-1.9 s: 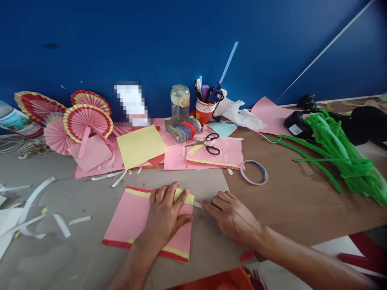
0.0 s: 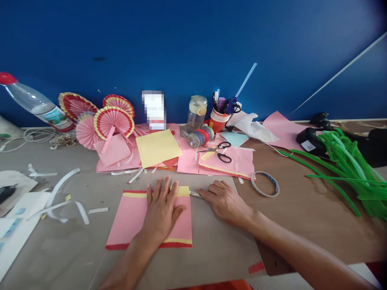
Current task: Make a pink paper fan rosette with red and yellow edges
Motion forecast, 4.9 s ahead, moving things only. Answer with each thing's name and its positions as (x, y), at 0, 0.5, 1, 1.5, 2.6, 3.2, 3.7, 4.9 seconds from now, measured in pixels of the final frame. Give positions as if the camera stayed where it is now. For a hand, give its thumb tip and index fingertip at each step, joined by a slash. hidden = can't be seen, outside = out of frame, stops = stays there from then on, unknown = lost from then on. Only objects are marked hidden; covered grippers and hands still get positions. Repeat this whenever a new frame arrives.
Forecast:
utility knife: (198, 195) (198, 196) (198, 201) (198, 201) (198, 203) (204, 196) (194, 184) (185, 190)
wide yellow paper strip: (180, 191) (179, 193) (180, 194) (181, 195) (179, 193) (173, 188) (176, 190) (173, 188)
left hand: (181, 202)/(178, 183) (179, 209)/(177, 191) (181, 210)/(178, 192) (181, 211)/(178, 192) (182, 213)/(173, 186) (166, 195)/(168, 184) (166, 193)/(171, 195) (163, 187)/(166, 191)
right hand: (209, 196)/(198, 190) (210, 198)/(199, 193) (208, 201)/(198, 199) (209, 203)/(199, 199) (212, 207)/(201, 202) (216, 200)/(205, 194) (202, 185)/(194, 182) (193, 189)/(184, 188)

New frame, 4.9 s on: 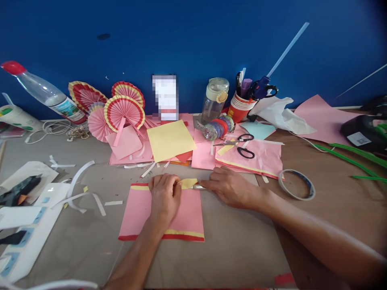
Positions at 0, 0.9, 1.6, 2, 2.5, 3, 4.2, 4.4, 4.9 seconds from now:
pink sheet with red and yellow edges: (163, 211) (161, 212) (165, 208) (176, 207) (179, 210) (198, 231) (192, 239) (191, 238) (194, 232)
utility knife: (201, 187) (224, 175) (214, 177) (208, 208) (206, 242) (201, 232) (237, 220) (235, 222) (240, 180)
wide yellow paper strip: (187, 184) (199, 191) (133, 207) stops
left hand: (177, 182)/(179, 186) (183, 193)/(191, 196) (175, 239)/(175, 220) (172, 231)/(176, 220) (170, 243)/(166, 224) (161, 228)/(171, 209) (157, 224)/(164, 206) (157, 224)/(164, 207) (165, 213)/(168, 199)
right hand: (209, 187)/(199, 184) (235, 181)/(222, 171) (219, 178)/(209, 174) (212, 203)/(196, 199) (215, 230)/(205, 222) (205, 223)/(200, 219) (237, 213)/(220, 202) (237, 210)/(223, 203) (234, 184)/(226, 170)

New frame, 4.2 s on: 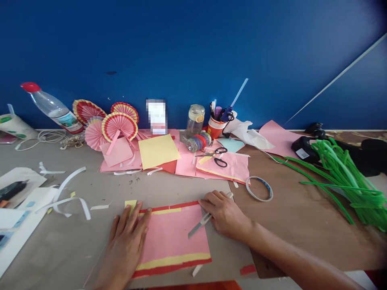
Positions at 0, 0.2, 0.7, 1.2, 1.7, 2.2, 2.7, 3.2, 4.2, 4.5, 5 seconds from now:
pink sheet with red and yellow edges: (171, 238) (170, 238) (173, 229) (165, 227) (158, 226) (158, 226) (158, 226) (158, 226) (154, 217) (153, 218) (153, 221)
utility knife: (208, 217) (206, 218) (211, 184) (209, 178) (202, 179) (198, 175) stops
narrow yellow paper strip: (205, 159) (205, 159) (205, 159) (205, 159) (205, 159) (204, 157) (182, 204) (185, 205) (181, 194) (182, 195) (182, 197)
left hand: (140, 228)/(148, 211) (140, 228)/(148, 212) (148, 214)/(152, 202) (140, 202)/(145, 192) (168, 168)/(172, 169) (154, 172)/(158, 170) (174, 196)/(176, 202) (174, 203)/(175, 199) (177, 226)/(177, 217) (177, 228)/(178, 220) (181, 222)/(181, 208)
right hand: (212, 214)/(198, 205) (212, 211)/(201, 207) (209, 188)/(204, 177) (208, 184)/(204, 177) (211, 178)/(203, 176) (206, 159)/(202, 162) (194, 201)/(190, 189) (199, 202)/(193, 189) (194, 191)/(187, 180) (194, 191)/(187, 180) (196, 193)/(189, 187)

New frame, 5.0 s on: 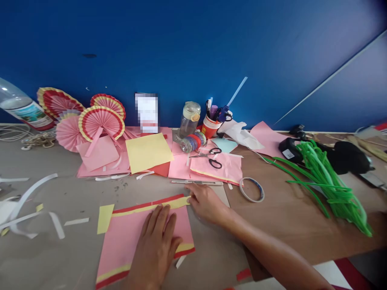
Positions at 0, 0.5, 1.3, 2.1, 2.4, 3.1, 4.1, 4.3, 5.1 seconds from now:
pink sheet with red and yellow edges: (146, 238) (146, 240) (146, 240) (145, 243) (144, 245) (146, 245) (147, 240) (149, 240) (153, 232)
narrow yellow paper strip: (177, 203) (186, 212) (183, 232) (176, 231) (176, 231) (176, 231) (196, 199) (196, 203) (196, 218)
left hand: (176, 232)/(176, 216) (179, 233)/(180, 222) (178, 236)/(183, 226) (168, 234)/(175, 227) (156, 222)/(161, 215) (156, 217)/(161, 209) (157, 216)/(161, 210) (157, 216)/(161, 209) (160, 216)/(163, 208)
right hand: (192, 198)/(185, 191) (204, 185)/(200, 184) (206, 175)/(201, 175) (183, 162)/(180, 161) (162, 166)/(157, 160) (165, 165)/(160, 163) (206, 205)/(198, 202) (193, 209)/(183, 205) (197, 200)/(188, 198)

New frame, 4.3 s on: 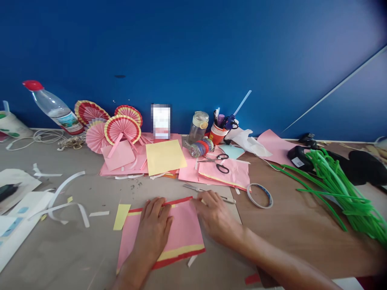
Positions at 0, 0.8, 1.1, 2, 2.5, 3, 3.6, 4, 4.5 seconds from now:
narrow yellow paper strip: (204, 204) (205, 217) (198, 213) stops
left hand: (168, 214)/(171, 208) (171, 214)/(173, 207) (167, 214)/(171, 209) (173, 214)/(178, 209) (182, 205)/(188, 202) (179, 200)/(183, 198) stops
right hand: (201, 209)/(192, 205) (205, 201)/(196, 199) (214, 190)/(208, 189) (213, 168)/(208, 166) (218, 171)/(215, 172) (208, 178)/(204, 177) (208, 177)/(206, 179) (209, 176)/(206, 178) (194, 172)/(190, 165)

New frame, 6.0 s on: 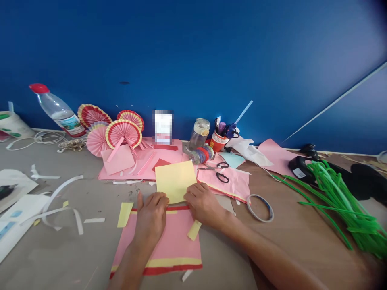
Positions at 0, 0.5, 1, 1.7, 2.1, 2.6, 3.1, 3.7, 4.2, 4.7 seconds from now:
narrow yellow paper strip: (195, 229) (195, 229) (195, 229) (195, 228) (191, 216) (187, 214) (197, 229) (192, 215) (197, 213) (196, 249)
yellow paper sheet: (176, 182) (176, 182) (172, 177) (161, 175) (149, 178) (156, 178) stops
left hand: (162, 203)/(169, 204) (161, 202)/(167, 205) (156, 198)/(161, 199) (158, 199)/(165, 189) (164, 201)/(168, 195) (165, 201)/(171, 197) (167, 202)/(174, 199) (169, 216)/(177, 212) (176, 218)/(183, 216) (180, 214)/(187, 212)
right hand: (190, 201)/(188, 203) (190, 197)/(190, 203) (194, 193)/(189, 192) (202, 223)/(196, 224) (199, 214)/(198, 218) (194, 216)/(191, 216) (207, 232)/(195, 231) (200, 217)/(192, 219) (205, 218)/(201, 216) (227, 171)/(221, 167)

